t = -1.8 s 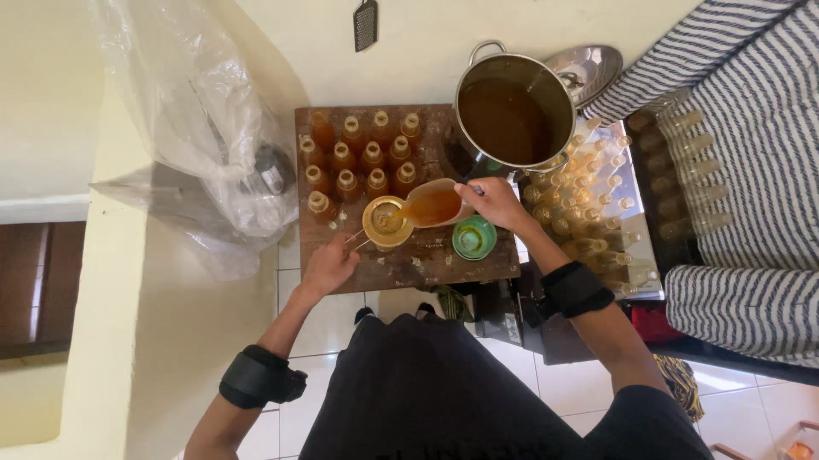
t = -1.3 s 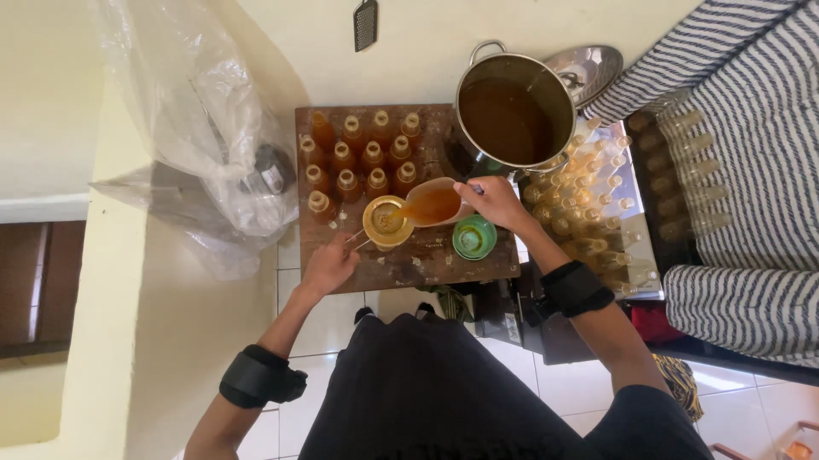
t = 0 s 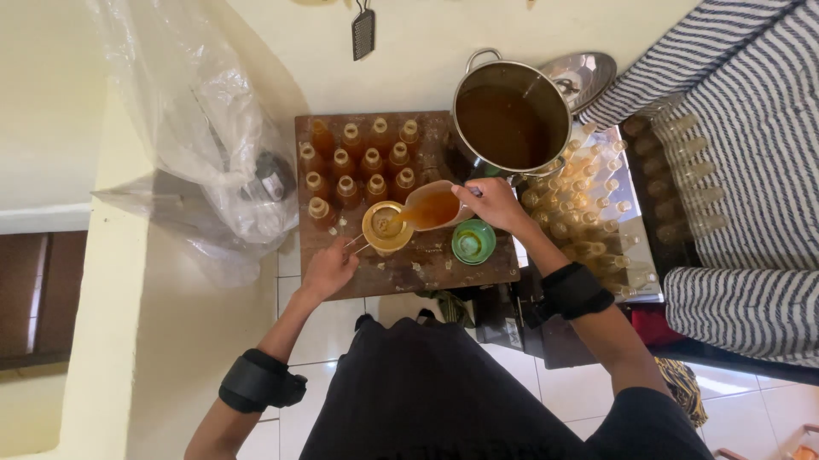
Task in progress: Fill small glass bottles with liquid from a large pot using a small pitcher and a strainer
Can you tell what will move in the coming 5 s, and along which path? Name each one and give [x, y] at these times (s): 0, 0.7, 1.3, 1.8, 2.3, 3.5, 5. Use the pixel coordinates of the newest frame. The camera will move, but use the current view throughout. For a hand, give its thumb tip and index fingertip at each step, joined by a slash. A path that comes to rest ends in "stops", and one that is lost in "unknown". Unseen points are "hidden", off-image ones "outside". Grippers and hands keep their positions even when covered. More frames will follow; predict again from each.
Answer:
right hand: [454, 189]/[481, 204] [453, 189]/[477, 204] [451, 190]/[471, 202] [451, 190]/[469, 201] [449, 191]/[470, 201] [446, 194]/[462, 201] [444, 193]/[459, 200]

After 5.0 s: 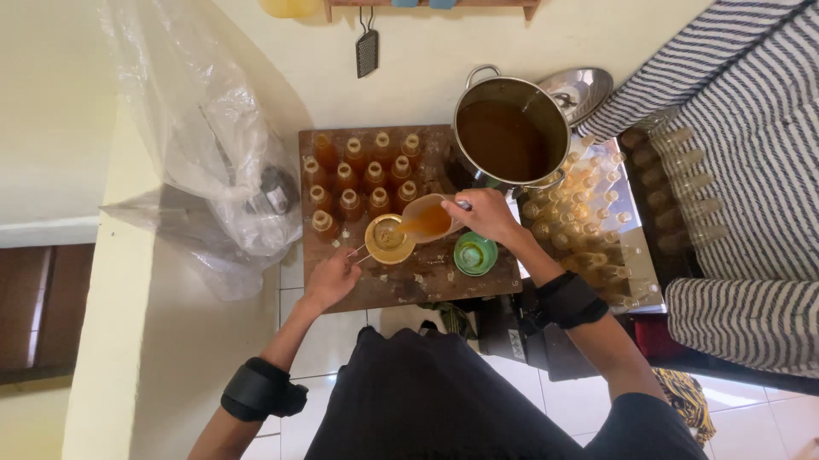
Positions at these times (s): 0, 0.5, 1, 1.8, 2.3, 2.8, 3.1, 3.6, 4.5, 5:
small translucent plastic pitcher: [429, 218] [429, 218] [428, 219] [428, 220] [433, 215] [442, 210] [453, 210] [484, 220] [518, 223] [518, 230]
small wire-handled mesh strainer: [389, 235] [389, 236] [389, 235] [390, 236] [389, 235] [390, 234] [397, 230] [408, 224] [408, 222] [415, 215]
left hand: [354, 267]/[353, 252] [354, 268]/[352, 252] [354, 267]/[353, 252] [355, 268]/[354, 253] [354, 268]/[352, 252] [356, 268]/[352, 251] [363, 261]/[360, 246] [372, 254]/[368, 238] [372, 253]/[368, 238] [379, 249]/[375, 232]
right hand: [445, 206]/[460, 212] [443, 206]/[467, 214] [442, 207]/[466, 214] [441, 209]/[465, 214] [453, 209]/[475, 221] [470, 209]/[480, 230] [481, 213]/[479, 220] [510, 228]/[509, 238] [534, 236]/[533, 247] [530, 242]/[533, 257]

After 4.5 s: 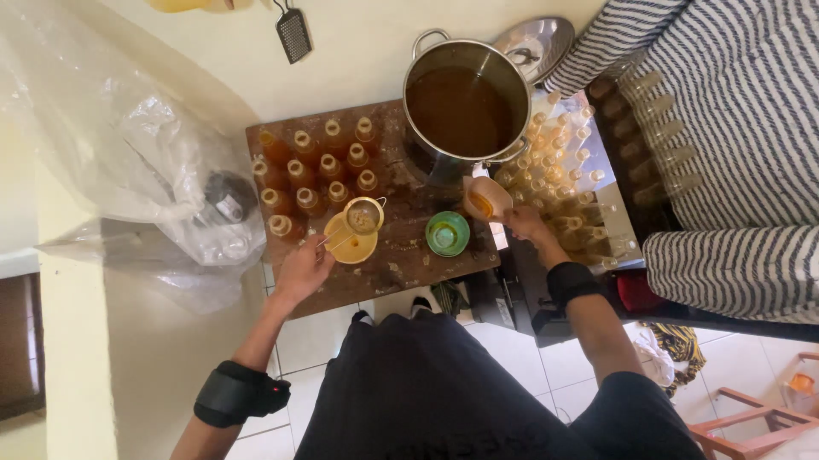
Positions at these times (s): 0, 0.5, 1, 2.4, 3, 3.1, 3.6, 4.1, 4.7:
small translucent plastic pitcher: [486, 199] [488, 206] [489, 210] [485, 213] stops
small wire-handled mesh strainer: [363, 216] [371, 207] [369, 203] [369, 208] [370, 206] [373, 207] [379, 203] [390, 198] [403, 187]
left hand: [328, 254]/[323, 238] [335, 248]/[330, 230] [334, 242]/[328, 224] [331, 247]/[328, 229] [333, 247]/[328, 228] [335, 247]/[330, 228] [342, 244]/[336, 225] [355, 239]/[352, 220] [373, 236]/[369, 216]
right hand: [504, 211]/[505, 223] [502, 217]/[507, 232] [501, 221]/[500, 234] [495, 238]/[493, 241] [488, 237]/[491, 246] [493, 232]/[503, 246] [443, 217]/[447, 220] [385, 221]/[384, 232] [386, 218]/[386, 229]

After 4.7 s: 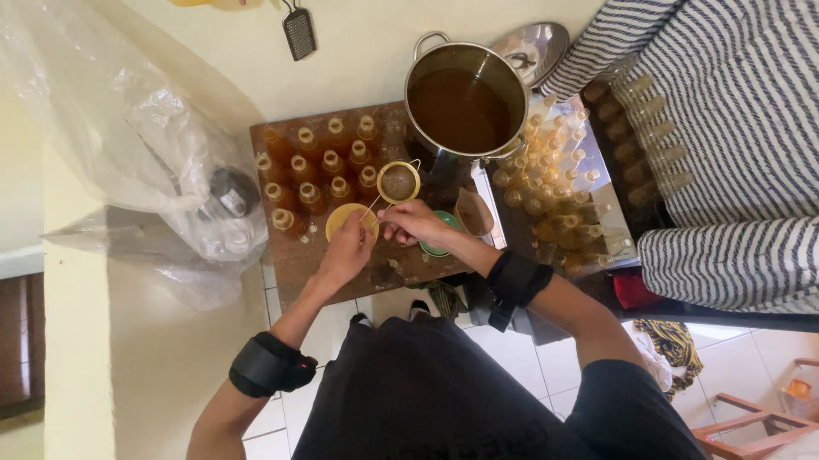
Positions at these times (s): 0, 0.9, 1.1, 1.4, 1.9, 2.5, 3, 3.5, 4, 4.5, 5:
small wire-handled mesh strainer: [398, 183] [441, 185] [451, 203] [447, 216] [440, 223] [437, 225] [428, 237] stops
yellow plastic funnel: [352, 227] [352, 227] [352, 227] [352, 227] [352, 227] [352, 227] [349, 233] [346, 235] [347, 230] [390, 207] [441, 231]
left hand: [369, 231]/[364, 211] [372, 238]/[364, 214] [356, 244]/[352, 222] [345, 245]/[339, 225] [343, 243]/[337, 225] [340, 244]/[335, 228] [335, 243]/[330, 227] [321, 251]/[318, 236] [320, 252]/[315, 236] [323, 251]/[319, 234] [341, 248]/[337, 231]
right hand: [382, 214]/[382, 225] [439, 219]/[441, 228] [451, 232]/[451, 241] [449, 244]/[450, 253] [445, 253]/[447, 259] [446, 252]/[454, 261] [392, 226]/[394, 218] [369, 228]/[366, 223] [371, 223]/[366, 219] [416, 205]/[410, 200] [462, 229]/[457, 227]

